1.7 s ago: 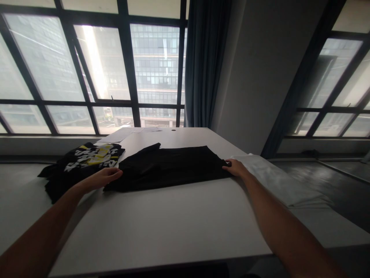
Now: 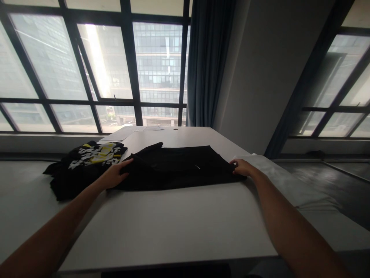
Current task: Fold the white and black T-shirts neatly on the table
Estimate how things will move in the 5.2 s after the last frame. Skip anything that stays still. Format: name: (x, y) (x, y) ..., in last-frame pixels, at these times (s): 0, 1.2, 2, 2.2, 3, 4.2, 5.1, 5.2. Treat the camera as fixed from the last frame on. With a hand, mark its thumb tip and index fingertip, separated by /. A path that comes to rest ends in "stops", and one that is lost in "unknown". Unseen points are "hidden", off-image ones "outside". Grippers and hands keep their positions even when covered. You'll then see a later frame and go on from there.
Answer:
black T-shirt with small white logo: (175, 168) (174, 173) (174, 170) (173, 170) (172, 170) (172, 170) (174, 178) (174, 178)
left hand: (132, 175)/(134, 159) (128, 171)/(123, 174) (133, 172)/(132, 162) (130, 170)/(130, 164) (128, 181)/(128, 172) (143, 184)/(143, 171) (133, 175)/(132, 175) (132, 172)/(132, 172)
right hand: (234, 173)/(230, 165) (225, 170)/(221, 163) (216, 171)/(214, 168) (214, 171)/(214, 168) (219, 168)/(220, 166) (206, 172)/(206, 165) (206, 174)/(206, 170) (206, 175)/(206, 170)

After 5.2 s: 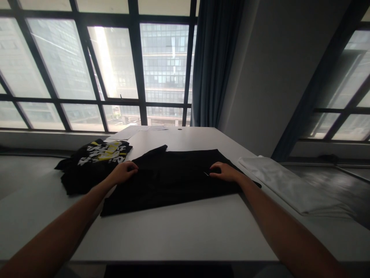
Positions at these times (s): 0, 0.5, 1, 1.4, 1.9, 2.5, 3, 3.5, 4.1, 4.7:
black T-shirt with small white logo: (178, 178) (178, 177) (178, 180) (180, 188) (184, 181) (180, 177) (179, 178) (180, 179) (181, 177) (178, 193)
left hand: (137, 170)/(137, 170) (140, 167)/(140, 167) (144, 188)/(151, 176) (155, 162)/(155, 158) (155, 140)/(155, 139) (140, 167)/(144, 167) (140, 166)/(142, 165) (127, 165)/(132, 165) (145, 173)/(142, 163) (137, 171)/(136, 171)
right hand: (210, 175)/(210, 170) (210, 175)/(209, 170) (211, 176)/(213, 173) (212, 171)/(213, 171) (205, 187)/(199, 181) (202, 177)/(201, 174) (201, 177)/(200, 174) (202, 178)/(200, 174) (203, 178)/(203, 167) (210, 163)/(201, 156)

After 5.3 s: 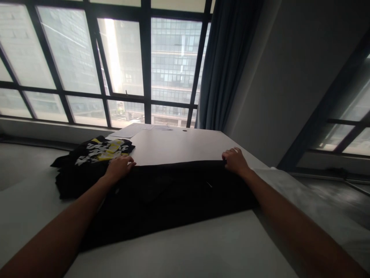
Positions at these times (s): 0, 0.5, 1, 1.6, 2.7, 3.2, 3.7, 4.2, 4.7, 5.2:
black T-shirt with small white logo: (178, 195) (181, 196) (180, 195) (180, 195) (176, 195) (179, 188) (192, 179) (194, 183) (194, 194) (175, 188)
left hand: (136, 163)/(133, 164) (142, 186)/(140, 185) (132, 172)/(127, 182) (129, 172)/(129, 167) (127, 174)/(128, 167) (143, 183)/(144, 170) (140, 176)/(146, 171) (154, 170)/(155, 164) (177, 170)/(175, 164) (168, 178)/(167, 171)
right hand: (227, 163)/(224, 160) (234, 173)/(228, 172) (235, 172)/(229, 171) (234, 175)/(228, 173) (234, 173)/(228, 170) (218, 177)/(215, 170) (220, 175)/(225, 179) (222, 182)/(217, 178) (210, 185)/(206, 180) (198, 192)/(194, 180)

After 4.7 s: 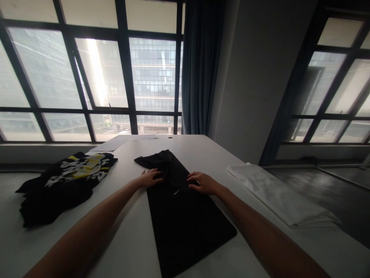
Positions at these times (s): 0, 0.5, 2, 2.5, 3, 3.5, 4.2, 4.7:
black T-shirt with small white logo: (176, 199) (157, 196) (157, 181) (157, 183) (159, 183) (160, 187) (159, 183) (159, 182)
left hand: (160, 178)/(159, 172) (149, 187)/(149, 180) (134, 206)/(139, 208) (127, 213)/(133, 217) (127, 204)/(135, 199) (129, 202)/(133, 203) (134, 192)/(135, 183) (136, 188)/(142, 177)
right hand: (189, 188)/(187, 184) (178, 196)/(174, 185) (184, 203)/(178, 202) (186, 206)/(184, 206) (196, 194)/(186, 191) (191, 194)/(187, 197) (185, 186)/(186, 180) (185, 186)/(181, 183)

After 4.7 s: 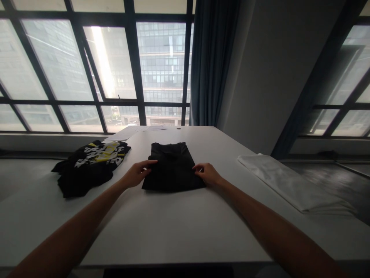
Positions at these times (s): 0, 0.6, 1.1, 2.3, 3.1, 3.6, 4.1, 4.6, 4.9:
black T-shirt with small white logo: (172, 167) (172, 166) (172, 165) (171, 165) (172, 171) (172, 172) (174, 174) (174, 173) (179, 180)
left hand: (152, 170)/(157, 162) (151, 184)/(152, 175) (153, 177)/(153, 171) (150, 179)/(152, 177) (175, 190)/(177, 179) (164, 182)/(164, 174) (152, 178)/(157, 171) (151, 183)/(154, 184) (149, 183)/(153, 183)
right hand: (196, 172)/(192, 169) (196, 174)/(196, 170) (198, 173)/(196, 170) (198, 179)/(196, 170) (179, 185)/(177, 173) (184, 180)/(185, 171) (195, 174)/(191, 169) (201, 177)/(199, 178) (208, 177)/(206, 180)

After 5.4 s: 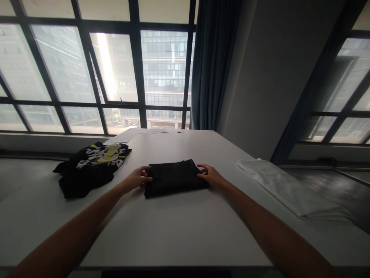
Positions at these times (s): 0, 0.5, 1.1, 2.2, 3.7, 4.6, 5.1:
black T-shirt with small white logo: (175, 178) (172, 177) (172, 176) (181, 172) (231, 149) stops
black T-shirt with yellow and white print: (92, 164) (92, 164) (92, 164) (92, 164) (92, 164) (92, 163) (103, 163)
left hand: (155, 178)/(153, 170) (154, 175)/(154, 175) (163, 183)/(163, 173) (162, 183)/(158, 171) (162, 187)/(159, 177) (110, 163)/(104, 163) (148, 165)/(149, 167)
right hand: (197, 174)/(195, 166) (194, 172)/(191, 165) (182, 183)/(183, 172) (188, 181)/(186, 174) (226, 156)/(228, 154) (215, 177)/(214, 174) (210, 174)/(208, 173)

